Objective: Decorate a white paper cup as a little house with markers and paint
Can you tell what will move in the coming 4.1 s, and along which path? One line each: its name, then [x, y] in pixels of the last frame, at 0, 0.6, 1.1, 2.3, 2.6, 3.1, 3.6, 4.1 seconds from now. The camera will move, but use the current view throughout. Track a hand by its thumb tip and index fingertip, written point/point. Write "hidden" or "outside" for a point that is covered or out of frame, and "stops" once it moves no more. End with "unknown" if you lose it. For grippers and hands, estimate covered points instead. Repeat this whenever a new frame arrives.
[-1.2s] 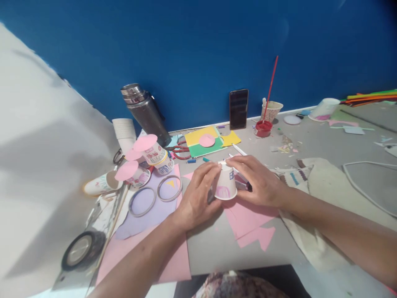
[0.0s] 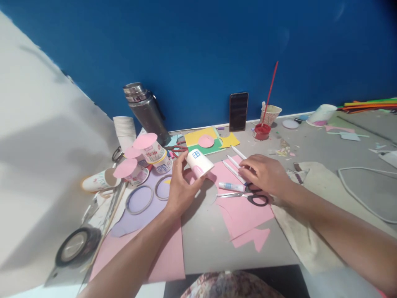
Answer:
white paper cup with house drawing: [199, 163] [205, 170] [203, 168] [204, 172] [206, 175] stops
white marker with green end: [239, 153] [241, 154] [239, 151] [232, 162] [226, 176] [221, 179] stops
left hand: [204, 174]/[190, 153] [210, 180]/[202, 160] [203, 181]/[196, 158] [207, 187]/[202, 161] [215, 190]/[206, 163] stops
right hand: [241, 168]/[240, 171] [246, 161]/[247, 158] [252, 155]/[248, 153] [232, 159]/[230, 162] [226, 178]/[226, 179] [221, 181]/[223, 186] stops

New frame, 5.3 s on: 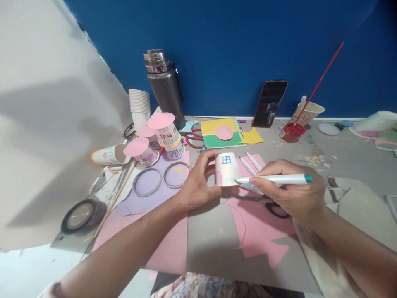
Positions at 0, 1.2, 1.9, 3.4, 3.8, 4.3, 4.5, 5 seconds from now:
white paper cup with house drawing: [227, 169] [228, 169] [230, 169] [230, 178] [231, 175] [230, 172] [232, 170] [237, 172]
white marker with green end: [274, 180] [279, 175] [284, 171] [273, 186] [282, 178] [284, 177] [298, 164] [257, 163]
left hand: [231, 190]/[223, 158] [231, 188]/[223, 157] [234, 190]/[223, 157] [234, 199]/[229, 166] [228, 196]/[227, 163] [232, 194]/[225, 161] [235, 192]/[225, 159] [238, 200]/[230, 159]
right hand: [248, 177]/[258, 185] [255, 172]/[257, 181] [260, 170]/[264, 178] [247, 185]/[252, 192] [253, 177]/[259, 187] [258, 174]/[263, 183] [268, 161]/[266, 164] [243, 194]/[244, 151]

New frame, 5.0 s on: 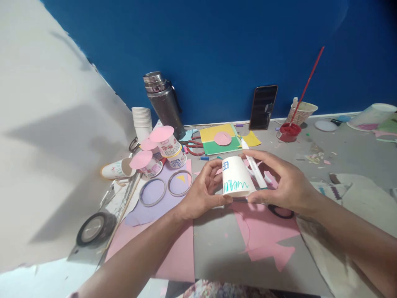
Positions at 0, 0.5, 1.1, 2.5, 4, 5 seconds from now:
white paper cup with house drawing: [236, 176] [231, 178] [230, 178] [230, 174] [229, 171] [229, 179]
white marker with green end: [253, 166] [262, 170] [277, 178] [285, 171] [283, 159] [291, 174]
left hand: [238, 203]/[228, 164] [238, 202]/[229, 165] [235, 199]/[227, 164] [238, 197]/[222, 166] [234, 197]/[220, 161] [239, 205]/[224, 165]

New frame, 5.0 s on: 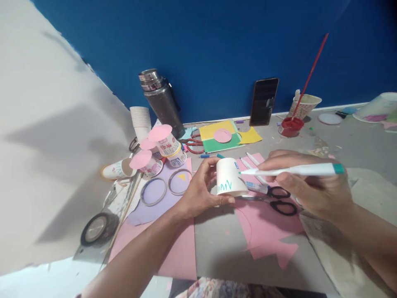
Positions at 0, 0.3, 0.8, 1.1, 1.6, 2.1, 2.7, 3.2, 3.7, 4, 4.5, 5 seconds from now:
white marker with green end: [292, 171] [280, 178] [282, 171] [284, 173] [286, 167] [287, 162] [285, 165] [284, 169] [280, 174] [284, 168] [288, 153] [291, 144]
right hand: [269, 175]/[259, 173] [261, 182]/[256, 186] [265, 176]/[260, 181] [267, 174]/[262, 180] [271, 167]/[265, 178] [271, 162]/[263, 167] [269, 165]/[264, 173] [269, 168]/[264, 181] [263, 176]/[259, 182] [267, 169]/[264, 180] [279, 149]/[270, 160] [282, 141]/[272, 144]

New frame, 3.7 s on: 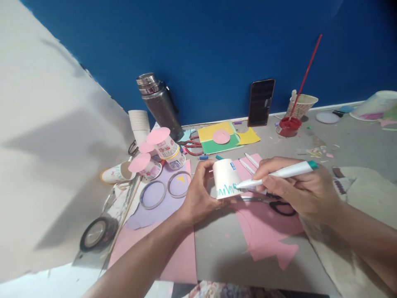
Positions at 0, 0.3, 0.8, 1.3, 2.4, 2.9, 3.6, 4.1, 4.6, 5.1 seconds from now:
white paper cup with house drawing: [226, 179] [227, 178] [228, 178] [227, 176] [223, 185] [224, 187] [224, 188] [223, 186] [227, 187] [228, 174]
white marker with green end: [277, 175] [280, 169] [285, 154] [289, 145] [263, 188] [257, 188] [253, 196] [264, 168] [245, 174] [253, 161]
left hand: [240, 203]/[220, 166] [240, 204]/[219, 165] [240, 204]/[220, 165] [237, 203]/[220, 162] [245, 218]/[227, 167] [246, 212]/[226, 168] [244, 205]/[226, 170] [246, 212]/[224, 162] [244, 230]/[217, 156] [232, 196]/[221, 157]
right hand: [260, 177]/[257, 184] [264, 171]/[261, 181] [275, 150]/[267, 161] [278, 142]/[269, 145] [247, 189]/[246, 194] [243, 188]/[243, 195] [239, 197]/[236, 201] [252, 169]/[244, 164] [237, 209]/[228, 169] [244, 185]/[241, 155]

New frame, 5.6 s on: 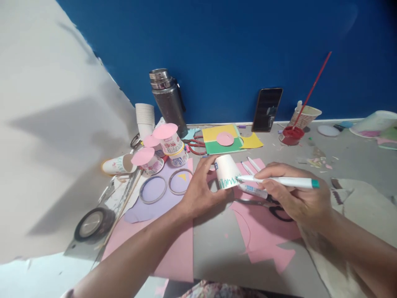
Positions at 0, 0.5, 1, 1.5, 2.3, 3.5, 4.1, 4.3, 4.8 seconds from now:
white paper cup with house drawing: [227, 172] [228, 174] [228, 175] [220, 169] [216, 160] [221, 166] [239, 180] [238, 181] [214, 158]
white marker with green end: [279, 180] [278, 180] [279, 177] [260, 169] [248, 178] [264, 183] stops
left hand: [233, 188]/[224, 156] [240, 192]/[227, 157] [238, 191]/[227, 158] [230, 183]/[216, 154] [221, 170]/[209, 152] [218, 172]/[223, 161] [242, 205]/[232, 158] [241, 204]/[235, 161] [210, 171]/[206, 146]
right hand: [260, 180]/[256, 182] [260, 180]/[257, 184] [265, 175]/[258, 178] [251, 171]/[245, 159] [252, 172]/[245, 175] [253, 170]/[249, 155] [243, 193]/[236, 160] [241, 193]/[234, 163] [261, 170]/[259, 174]

